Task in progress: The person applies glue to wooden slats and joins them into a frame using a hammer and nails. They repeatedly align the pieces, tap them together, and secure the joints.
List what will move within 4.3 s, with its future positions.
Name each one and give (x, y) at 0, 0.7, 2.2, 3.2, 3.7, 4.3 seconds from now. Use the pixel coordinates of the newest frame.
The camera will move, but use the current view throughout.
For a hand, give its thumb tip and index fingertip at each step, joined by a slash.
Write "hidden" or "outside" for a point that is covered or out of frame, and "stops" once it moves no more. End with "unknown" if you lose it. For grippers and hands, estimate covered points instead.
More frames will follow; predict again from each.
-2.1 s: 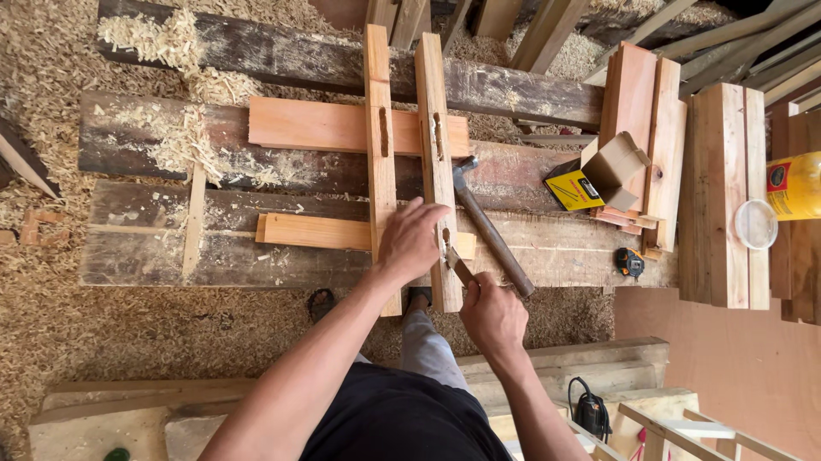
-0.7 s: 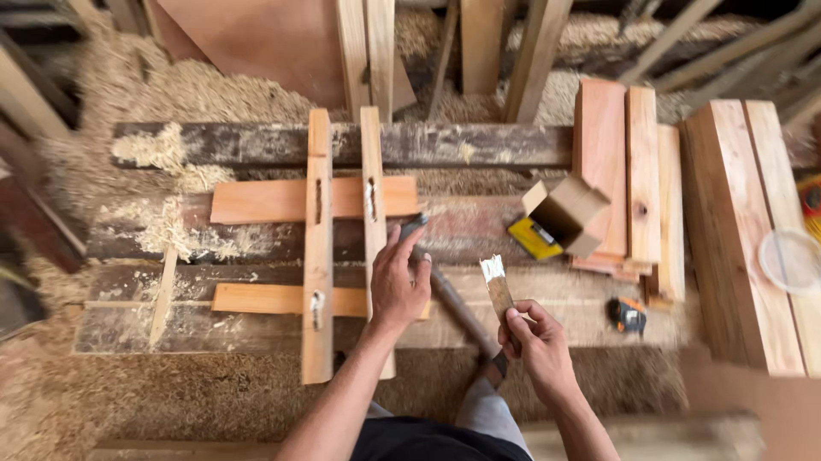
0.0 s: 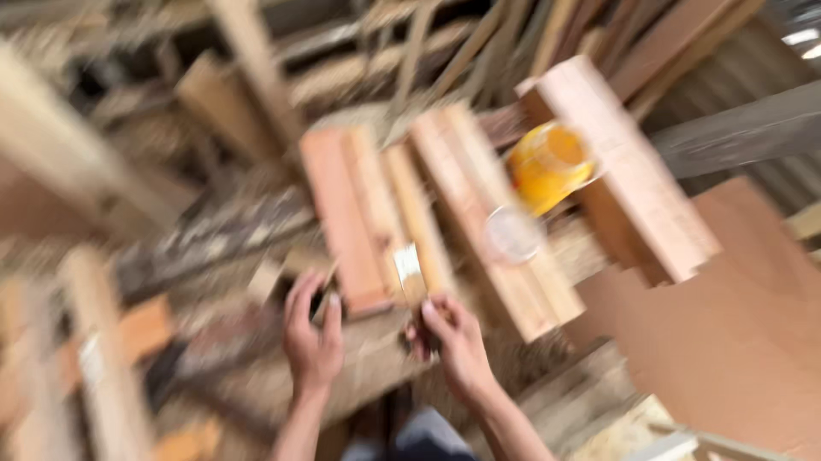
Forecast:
flat glue spreader stick: (413, 287) (546, 173) (543, 166) (164, 302) (163, 294) (169, 289)
mortised wooden beam: (28, 384) (28, 384) (28, 384) (28, 384) (96, 374) (113, 379)
left hand: (335, 305)/(325, 279) (482, 210)/(465, 182) (421, 270)/(398, 245) (167, 380)/(119, 378) (169, 352)/(122, 353) (195, 352)/(157, 347)
right hand: (429, 304)/(423, 307) (560, 176)/(558, 178) (566, 176)/(552, 175) (196, 297)/(196, 307) (178, 291)/(177, 283) (182, 279)/(177, 277)

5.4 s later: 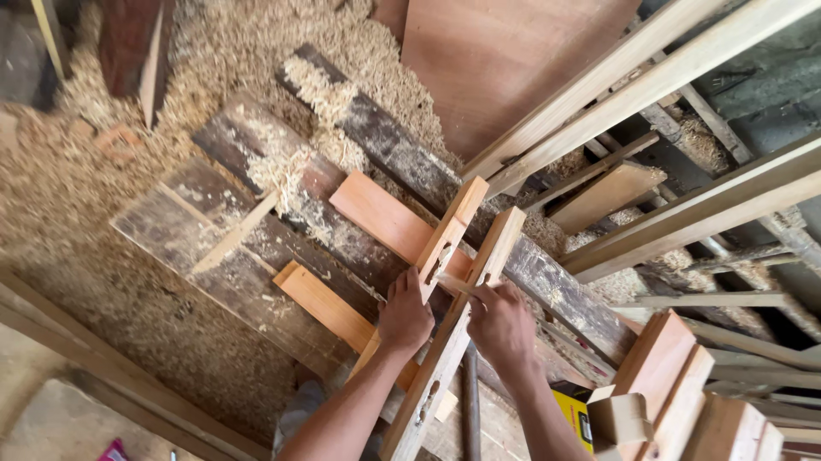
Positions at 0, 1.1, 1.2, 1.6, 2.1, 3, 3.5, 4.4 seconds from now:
flat glue spreader stick: (458, 286) outside outside outside outside outside outside (488, 288)
mortised wooden beam: (416, 284) (422, 321) stops
left hand: (428, 304)/(410, 266) outside/(639, 437) outside/(665, 451) outside outside outside outside/(659, 450) (445, 349)/(417, 308)
right hand: (479, 300)/(476, 297) outside outside outside outside outside outside (509, 309)/(498, 296)

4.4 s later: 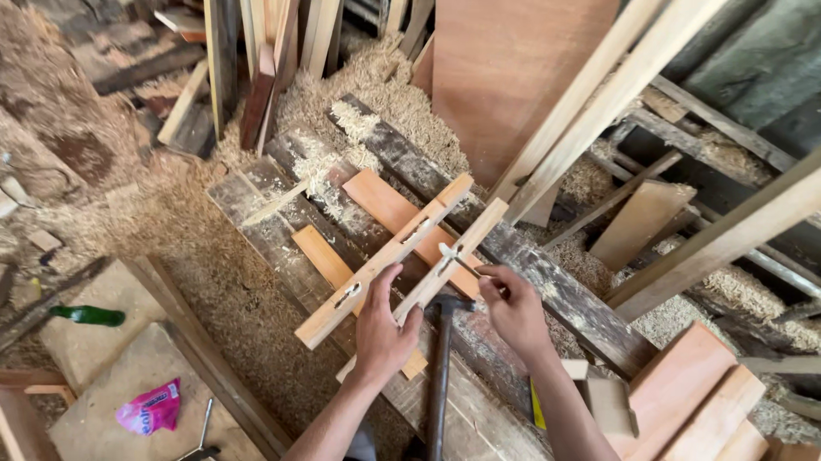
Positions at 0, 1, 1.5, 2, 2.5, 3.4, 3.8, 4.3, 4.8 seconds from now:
flat glue spreader stick: (467, 265) (446, 271) (461, 271) (494, 303) (580, 409) outside outside outside outside
mortised wooden beam: (384, 261) (404, 277) (404, 277) (400, 250) stops
left hand: (417, 309)/(394, 267) (417, 304)/(406, 265) (409, 305)/(406, 263) (434, 294)/(420, 246) (503, 372)/(503, 322) outside outside outside outside
right hand: (486, 285)/(479, 275) (457, 279)/(449, 271) (481, 282)/(474, 274) (507, 321)/(497, 325) (586, 442)/(579, 438) outside outside outside outside

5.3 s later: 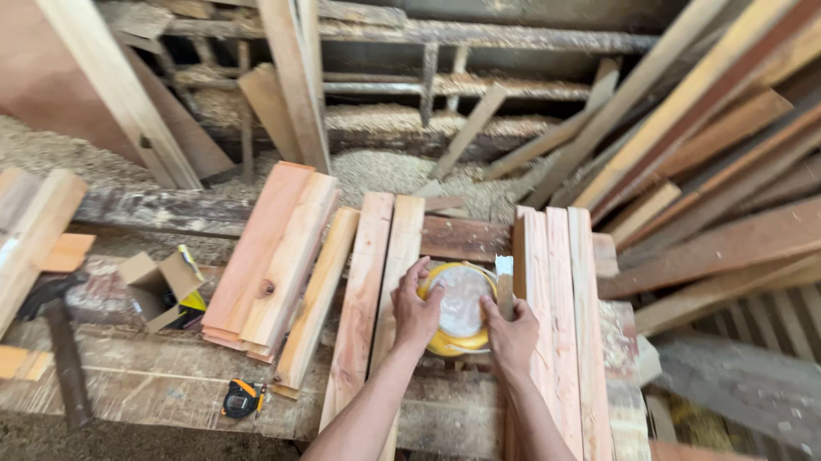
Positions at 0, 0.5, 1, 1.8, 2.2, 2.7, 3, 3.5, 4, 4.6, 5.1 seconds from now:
flat glue spreader stick: (504, 287) (485, 257) hidden hidden hidden hidden hidden hidden hidden hidden hidden
round translucent plastic lid: (459, 301) (469, 284) hidden hidden hidden hidden hidden hidden hidden hidden hidden
mortised wooden beam: (6, 224) (6, 224) (6, 224) (6, 224) (9, 285) (59, 295) (2, 287) outside outside stops
mortised wooden beam: (23, 256) (23, 256) (23, 256) (23, 256) (18, 294) (79, 297) (88, 293) (81, 262) (89, 286) (181, 292) (182, 276)
left hand: (441, 288)/(423, 260) (445, 294)/(419, 272) (329, 288)/(310, 261) (44, 322)/(26, 306) (41, 289)/(16, 278) (98, 306)/(110, 303) (67, 304)/(55, 293) (14, 309)/outside (59, 316)/(44, 288) (88, 406)/(110, 364) (80, 400)/(104, 353)
right hand: (486, 300)/(496, 309) (471, 282)/(483, 266) (410, 229)/(416, 219) (134, 275)/(127, 280) (110, 289)/(133, 286) (150, 307)/(169, 307) (148, 311)/(178, 310) (141, 295)/(160, 298) (152, 310)/(169, 314) (210, 315)/(247, 303) (207, 326)/(226, 305)

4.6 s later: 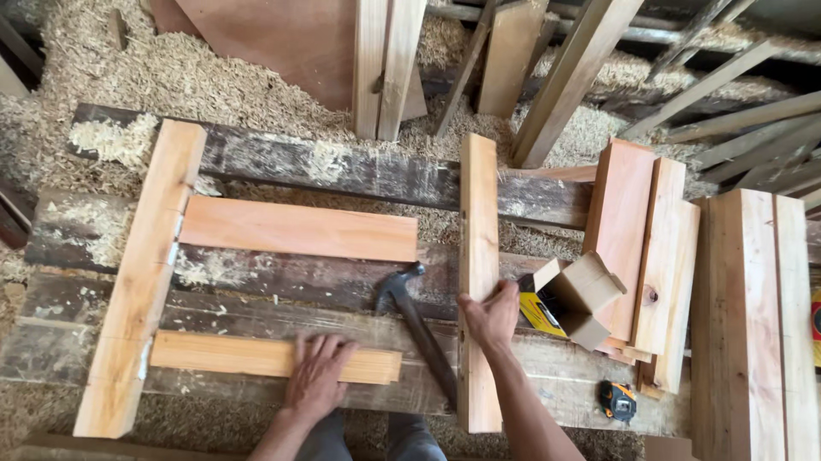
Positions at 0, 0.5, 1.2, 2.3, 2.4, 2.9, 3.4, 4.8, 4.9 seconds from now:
mortised wooden beam: (480, 282) (482, 264) (479, 259) (479, 259) (480, 258) (466, 250) (465, 259) stops
narrow yellowish wooden slat: (275, 357) (279, 355) (278, 350) (298, 343) (299, 341) (323, 344) (326, 336) (333, 338) (332, 341)
claw hammer: (425, 339) (425, 339) (490, 361) (548, 423) stops
left hand: (342, 385)/(351, 342) (339, 380)/(355, 333) (387, 376)/(390, 316) (372, 352)/(379, 310) (374, 358)/(377, 313) (408, 363)/(406, 316) (402, 334)/(412, 304) (424, 357)/(422, 306) (424, 359)/(421, 309)
right hand: (462, 296)/(497, 284) (462, 308)/(484, 287) (486, 389)/(495, 385) (499, 381)/(531, 361) (482, 372)/(524, 345) (446, 369)/(483, 351) (447, 380)/(486, 362) (449, 390)/(488, 355) (449, 392)/(488, 357)

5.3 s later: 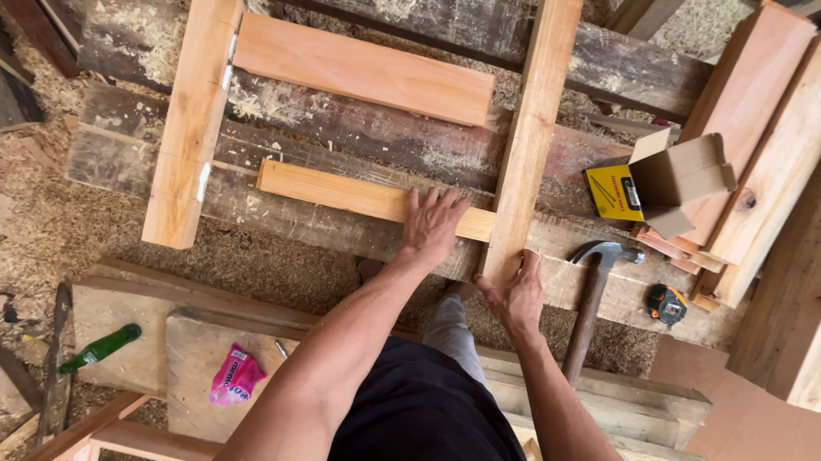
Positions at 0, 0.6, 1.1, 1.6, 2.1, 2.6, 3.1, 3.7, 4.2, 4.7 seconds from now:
mortised wooden beam: (531, 133) (530, 144) (530, 144) (530, 144) (530, 144) (530, 144) (527, 158) (528, 167) (523, 174) (525, 178)
wide pinkish wooden slat: (363, 70) (363, 70) (363, 70) (363, 70) (363, 70) (363, 70) (362, 78) (388, 94) (391, 93) (394, 85)
claw hammer: (585, 314) (585, 314) (559, 320) (528, 324) (534, 313) (548, 281) (559, 246) (559, 246) (559, 246) hidden
left hand: (453, 238)/(466, 196) (455, 247)/(461, 198) (461, 247)/(461, 199) (463, 249)/(458, 207) (462, 250)/(461, 210) (447, 199)/(442, 153) (421, 165)/(435, 94) (436, 182)/(456, 114) (444, 182)/(462, 111) (457, 174)/(465, 102)
right hand: (481, 280)/(525, 253) (541, 274)/(577, 266) (557, 303)/(566, 300) (542, 291)/(520, 295) (549, 281)/(529, 290) (537, 264)/(560, 258) (501, 199)/(557, 172) (498, 210)/(540, 196) (495, 210)/(541, 194) (531, 208)/(536, 201)

